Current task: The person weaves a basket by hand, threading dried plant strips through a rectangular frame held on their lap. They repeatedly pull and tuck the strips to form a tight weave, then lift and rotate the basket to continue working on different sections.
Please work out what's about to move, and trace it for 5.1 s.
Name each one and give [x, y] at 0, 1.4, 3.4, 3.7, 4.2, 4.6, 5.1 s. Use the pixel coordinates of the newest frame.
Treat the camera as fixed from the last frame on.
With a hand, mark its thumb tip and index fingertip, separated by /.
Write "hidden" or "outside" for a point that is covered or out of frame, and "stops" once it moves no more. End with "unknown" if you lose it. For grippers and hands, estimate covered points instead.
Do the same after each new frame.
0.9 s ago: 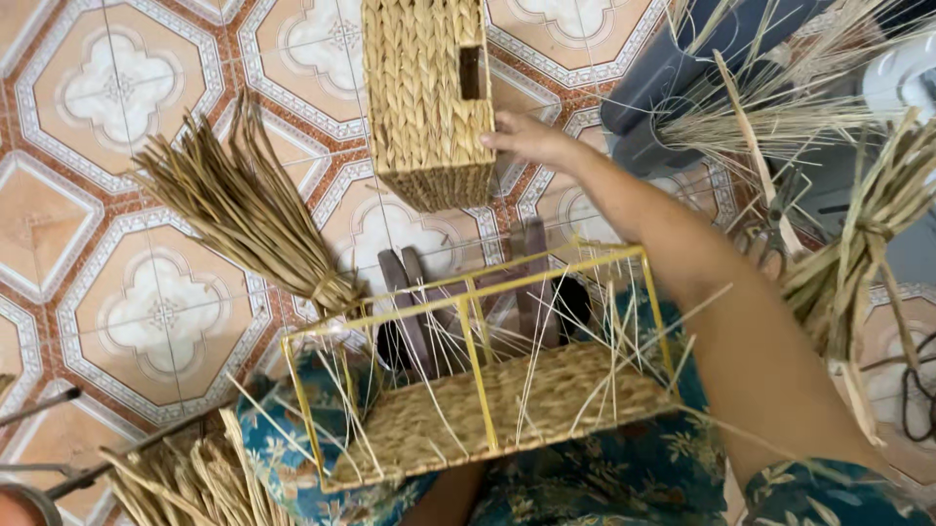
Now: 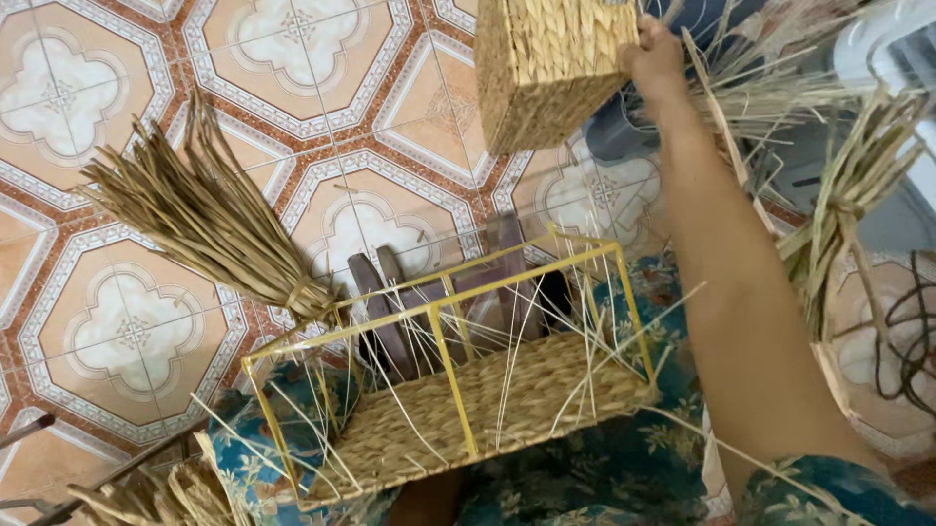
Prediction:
finished woven basket: [553, 66] [387, 470] stops
yellow basket frame with woven base: [453, 373] [457, 391] [438, 419] [439, 408] [444, 401] [453, 405] [453, 405]
left hand: [481, 403]/[479, 372] [311, 501]/[298, 488] unknown
right hand: [605, 19]/outside [662, 309]/[649, 280] [659, 298]/[634, 293] [665, 295]/[642, 296] [716, 302]/[692, 283] [755, 295]/[741, 280] [762, 308]/[756, 289]

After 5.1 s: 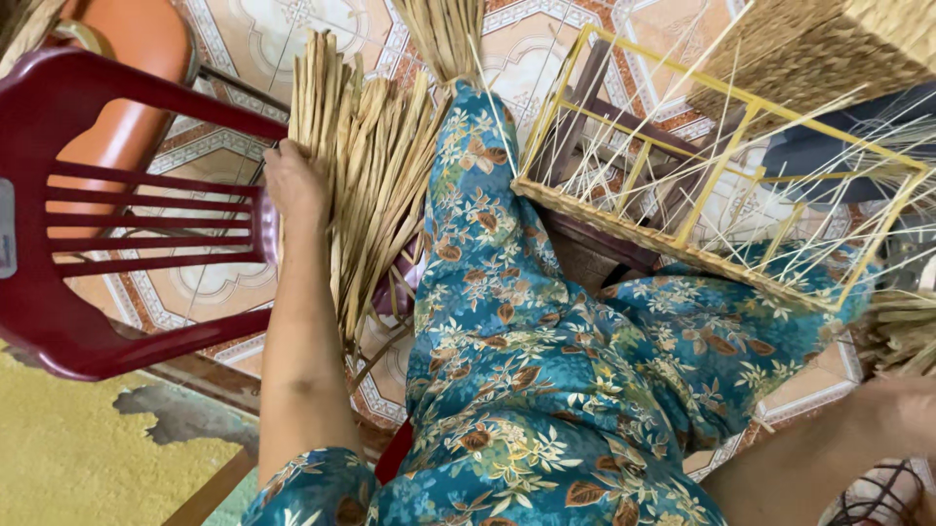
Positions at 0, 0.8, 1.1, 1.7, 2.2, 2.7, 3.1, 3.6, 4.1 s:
single dried plant strip: hidden [386, 128] [581, 279] [594, 295] [793, 431] [636, 341] [718, 431] outside [617, 381]
left hand: [317, 153]/[303, 146] [353, 172]/[362, 163] [533, 294]/[540, 286] [616, 301]/[614, 298] [570, 286]/[582, 265] [604, 343]/[596, 308] [624, 461]/[583, 433] outside/[516, 491] [562, 375]/[538, 368]
right hand: outside [610, 290]/[605, 250] [628, 266]/[614, 237] [649, 266]/[634, 267] [782, 372]/[773, 341] [647, 368]/[657, 348] [638, 453]/[659, 451] outside [670, 436]/[656, 404]

